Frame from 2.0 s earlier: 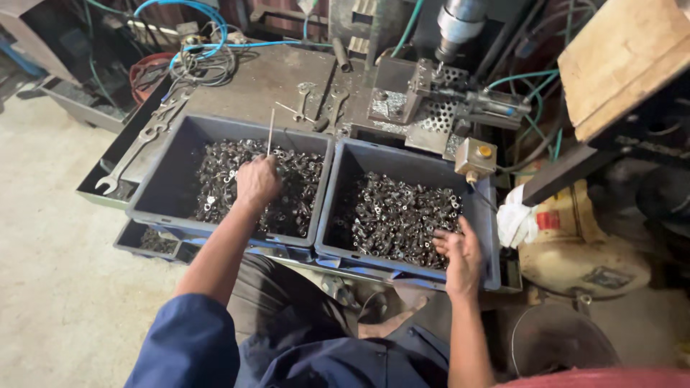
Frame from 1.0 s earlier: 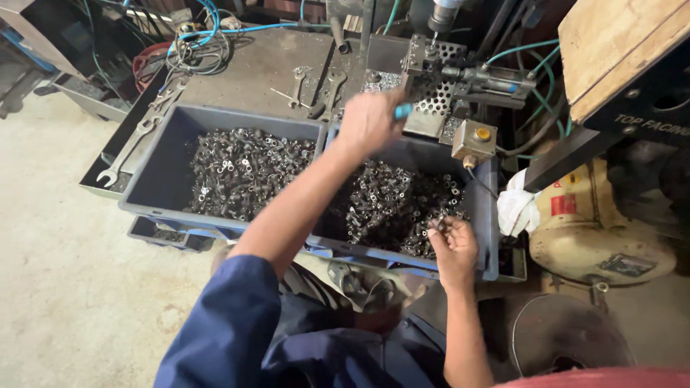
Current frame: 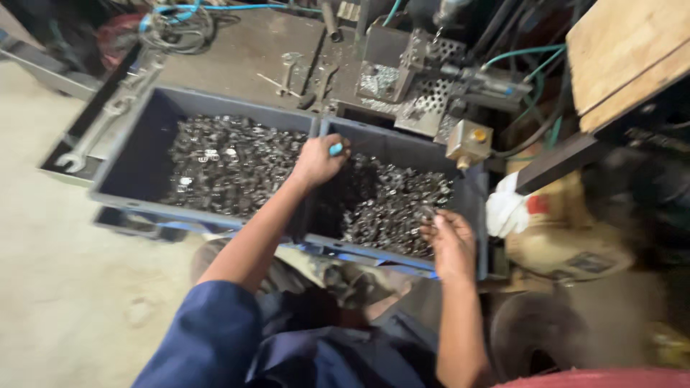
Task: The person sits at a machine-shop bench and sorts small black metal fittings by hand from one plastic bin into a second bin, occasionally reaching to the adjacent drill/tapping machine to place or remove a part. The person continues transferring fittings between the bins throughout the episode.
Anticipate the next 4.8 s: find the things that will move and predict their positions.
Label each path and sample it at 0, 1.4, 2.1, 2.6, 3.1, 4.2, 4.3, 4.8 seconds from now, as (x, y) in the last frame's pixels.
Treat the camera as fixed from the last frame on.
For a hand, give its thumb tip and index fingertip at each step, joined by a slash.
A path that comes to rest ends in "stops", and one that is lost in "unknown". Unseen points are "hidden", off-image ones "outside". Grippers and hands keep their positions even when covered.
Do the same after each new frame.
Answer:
thin metal tool with blue handle: (347, 143) (348, 153) (342, 153) (316, 135) (229, 131) (228, 146) (228, 145) (217, 147)
small black ring-end metal fitting: (428, 214) (422, 74) stops
left hand: (348, 154)/(345, 148) (340, 162)/(343, 150) (337, 164)/(340, 152) (327, 145)/(326, 133) (228, 153)/(230, 152) (228, 171)/(227, 175) (227, 171)/(226, 175) (224, 170)/(221, 173)
right hand: (439, 219)/(439, 214) (449, 135)/(461, 120) (508, 195)/(464, 179) (488, 227)/(447, 203) (473, 231)/(440, 201) (470, 230)/(439, 203) (469, 229)/(439, 203) (484, 234)/(446, 204)

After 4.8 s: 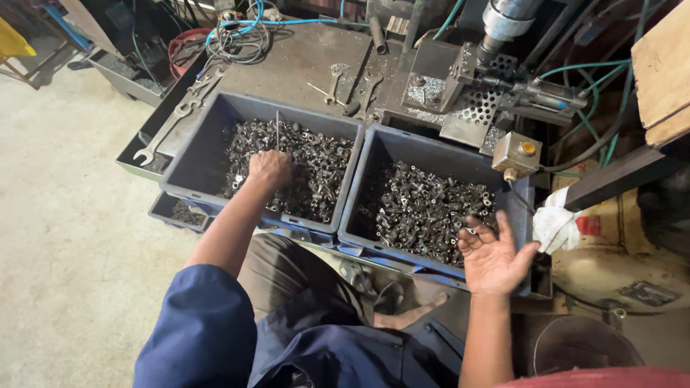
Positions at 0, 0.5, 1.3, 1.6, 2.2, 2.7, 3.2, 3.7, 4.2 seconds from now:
thin metal tool with blue handle: (278, 147) (273, 139) (388, 182) (388, 177) (442, 162) (475, 80) (397, 159) (401, 168) (403, 167)
small black ring-end metal fitting: hidden hidden hidden hidden (469, 234) (467, 231) (473, 207) (484, 89) (485, 81)
left hand: (283, 168)/(280, 170) (288, 163)/(281, 157) (404, 215)/(399, 203) (407, 213)/(401, 202) (428, 200)/(438, 154) (462, 82)/(458, 84) (394, 170)/(395, 160) (391, 182)/(396, 167) (392, 182)/(399, 166)
right hand: (540, 245)/(499, 212) (472, 229)/(469, 212) (464, 279)/(477, 250) (622, 250)/(581, 208) (459, 242)/(467, 230) (459, 245)/(472, 230) (480, 208)/(480, 205) (490, 88)/(493, 89) (479, 96)/(485, 83)

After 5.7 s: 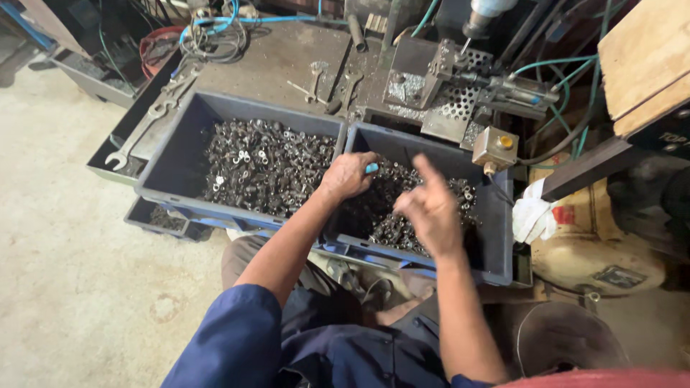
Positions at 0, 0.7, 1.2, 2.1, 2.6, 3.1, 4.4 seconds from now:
thin metal tool with blue handle: (381, 161) (299, 140) (279, 151) (275, 166) (419, 190) (430, 200) (383, 140)
small black ring-end metal fitting: hidden hidden hidden hidden (431, 216) (438, 220) (447, 219)
left hand: (372, 173)/(378, 158) (286, 157)/(296, 150) (277, 178)/(283, 176) (283, 179)/(277, 180) (413, 228)/(423, 211) (412, 240)/(430, 214) (381, 148)/(383, 140)
right hand: (401, 195)/(418, 155) (364, 262)/(372, 263) (411, 231)/(423, 212) (415, 229)/(428, 210) (435, 231)/(437, 210) (431, 229)/(433, 218) (449, 216)/(448, 209)

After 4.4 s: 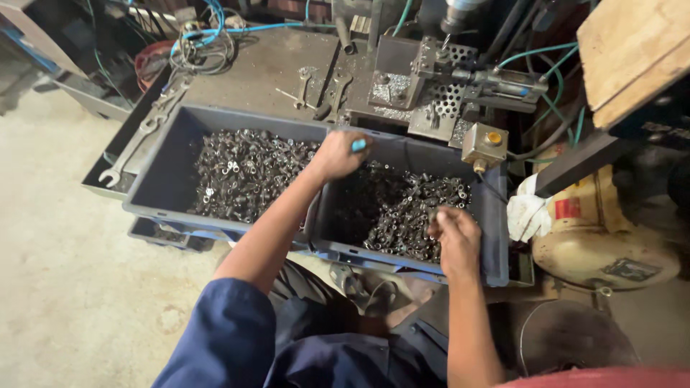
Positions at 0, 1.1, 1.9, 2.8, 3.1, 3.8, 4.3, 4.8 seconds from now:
thin metal tool with blue handle: (370, 141) (372, 162) (284, 138) (251, 158) (252, 159) (327, 148) (389, 176) (363, 170)
small black ring-end metal fitting: (436, 220) (440, 72) stops
left hand: (368, 150)/(370, 141) (360, 176)/(367, 160) (276, 155)/(282, 140) (262, 184)/(259, 181) (257, 188)/(258, 183) (355, 193)/(349, 184) (411, 216)/(404, 209) (351, 209)/(361, 168)
right hand: (442, 216)/(440, 208) (455, 122)/(462, 103) (445, 230)/(468, 205) (391, 269)/(409, 215) (404, 235)/(414, 213) (388, 238)/(399, 213) (408, 232)/(408, 222) (421, 224)/(422, 210)

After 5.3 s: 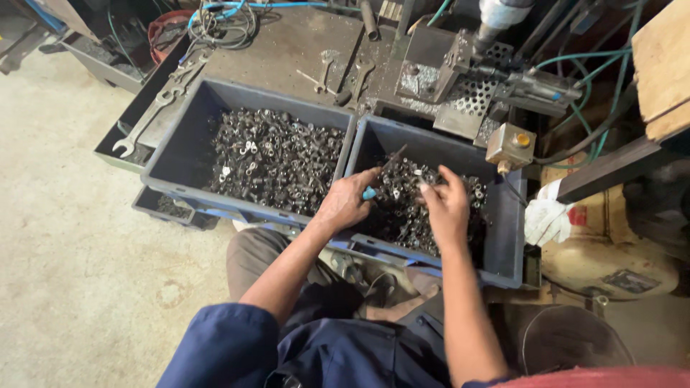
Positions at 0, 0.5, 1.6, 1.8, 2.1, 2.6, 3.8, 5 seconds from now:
thin metal tool with blue handle: (383, 170) (380, 168) (392, 130) (390, 149) (394, 149) (395, 147) stops
small black ring-end metal fitting: (428, 185) (508, 214) (513, 214) (477, 160) (464, 94) (468, 105) (477, 76) (479, 68)
left hand: (367, 199)/(379, 168) (380, 183)/(384, 168) (387, 141)/(391, 130) (378, 161)/(388, 145) (382, 164)/(391, 144) stops
right hand: (426, 187)/(440, 168) (510, 221)/(516, 216) (518, 216)/(523, 210) (488, 162)/(488, 157) (473, 87)/(472, 87) (486, 113)/(489, 111) (482, 70)/(488, 68) (496, 91)/(505, 79)

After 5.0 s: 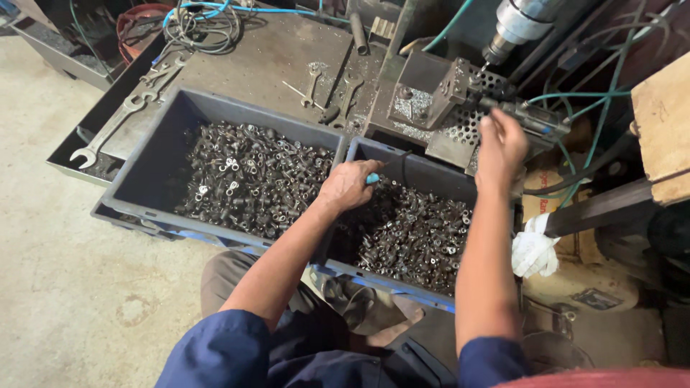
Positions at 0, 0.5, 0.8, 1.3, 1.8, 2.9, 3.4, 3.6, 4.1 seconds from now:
thin metal tool with blue handle: (385, 166) (385, 164) (324, 139) (261, 135) (246, 135) (243, 137) (241, 138) (233, 133) (235, 133)
left hand: (371, 184)/(381, 164) (372, 179)/(381, 161) (321, 157)/(326, 134) (258, 167)/(256, 168) (251, 164)/(250, 166) (252, 163)/(249, 166) (252, 163)/(250, 161) (243, 158)/(240, 154) (242, 162)/(239, 164)
right hand: (486, 120)/(495, 108) (501, 173)/(520, 160) (474, 242)/(514, 224) (532, 291)/(504, 255) (465, 262)/(473, 249) (451, 264)/(461, 252) stops

